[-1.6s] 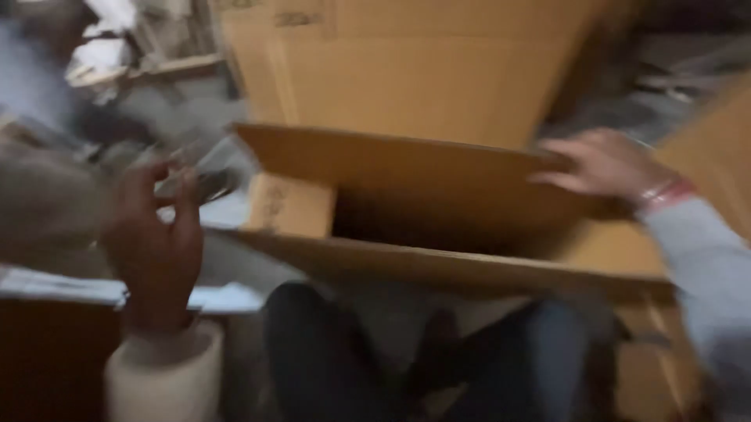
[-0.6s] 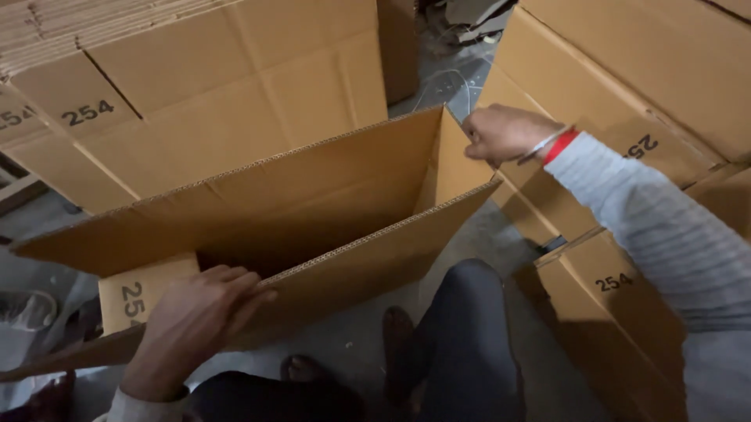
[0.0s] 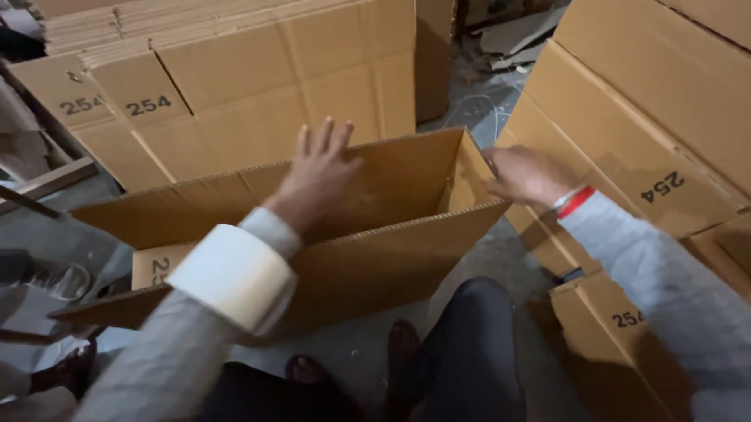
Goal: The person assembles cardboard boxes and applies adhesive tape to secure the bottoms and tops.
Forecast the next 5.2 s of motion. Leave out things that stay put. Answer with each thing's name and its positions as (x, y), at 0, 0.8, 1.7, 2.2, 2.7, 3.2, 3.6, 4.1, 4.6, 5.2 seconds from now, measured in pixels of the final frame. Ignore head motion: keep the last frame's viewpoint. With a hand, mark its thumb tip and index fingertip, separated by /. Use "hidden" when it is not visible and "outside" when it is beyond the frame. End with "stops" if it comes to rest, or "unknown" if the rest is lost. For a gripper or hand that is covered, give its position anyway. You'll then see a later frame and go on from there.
long narrow cardboard box: (317, 234) (303, 232) (327, 223) (320, 241) (316, 250) (323, 251) (327, 257) (318, 264) (315, 273) (303, 267)
roll of clear tape: (231, 279) (183, 358) (125, 351) (168, 335) (212, 352) (150, 419) outside (174, 335) (192, 342) (245, 419)
left hand: (365, 200)/(355, 161) (347, 243)/(321, 214) (254, 241)/(221, 243) (268, 253)/(255, 234) (281, 239)/(283, 228) (197, 277)/(193, 273) (180, 274)/(164, 271) (291, 208)/(274, 208) (293, 211)/(278, 213) (334, 293)/(303, 259)
right hand: (487, 185)/(491, 163) (470, 223)/(440, 209) (474, 168)/(469, 176) (445, 205)/(465, 179) (354, 295)/(324, 239) (350, 295)/(321, 242) (347, 297)/(320, 246) (355, 307)/(329, 256) (350, 310)/(326, 263) (365, 349)/(355, 311)

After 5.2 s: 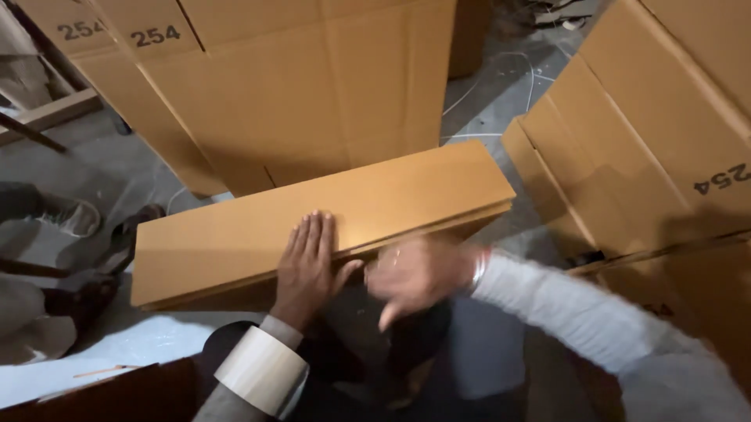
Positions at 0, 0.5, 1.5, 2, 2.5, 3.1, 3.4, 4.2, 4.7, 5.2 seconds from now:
long narrow cardboard box: (323, 223) (328, 224) (341, 211) (339, 219) (347, 224) stops
roll of clear tape: (263, 370) (283, 369) (321, 345) (289, 360) (430, 142) (467, 145) (460, 156) (504, 200) (498, 198) (493, 202)
left hand: (355, 253)/(324, 215) (358, 251)/(332, 218) (375, 244)/(366, 217) (382, 228)/(360, 203) (478, 114)/(483, 109) (439, 127)/(432, 112) (453, 120)/(447, 123) (451, 125)/(432, 130) (454, 142)/(431, 146) (466, 125)/(467, 156)
right hand: (389, 315)/(380, 275) (409, 144)/(403, 115) (157, 215)/(101, 148) (462, 155)/(454, 117) (440, 182)/(478, 139) (445, 168)/(489, 147) (472, 163)/(485, 135) (513, 198)/(532, 156) (510, 200)/(525, 172) (511, 213)/(510, 196)

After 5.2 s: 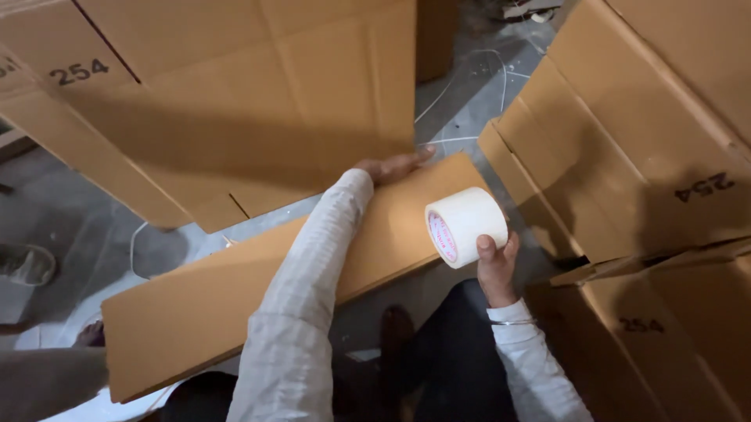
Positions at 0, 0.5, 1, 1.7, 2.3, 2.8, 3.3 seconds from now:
long narrow cardboard box: (299, 275) (299, 275) (308, 265) (316, 266) (307, 250) stops
roll of clear tape: (466, 226) (463, 206) (480, 221) (463, 253) (459, 259) (442, 293) (460, 241)
left hand: (431, 147)/(437, 176) (408, 211)/(396, 182) (431, 244)/(398, 173) (437, 241)/(394, 170) (475, 246)/(476, 239) (462, 223)/(455, 224) (450, 153)/(439, 138)
right hand: (484, 239)/(482, 218) (480, 223)/(482, 206) (484, 203)/(476, 199) (464, 243)/(461, 242) (470, 247)/(469, 233) (444, 281)/(439, 274) (474, 243)/(480, 224)

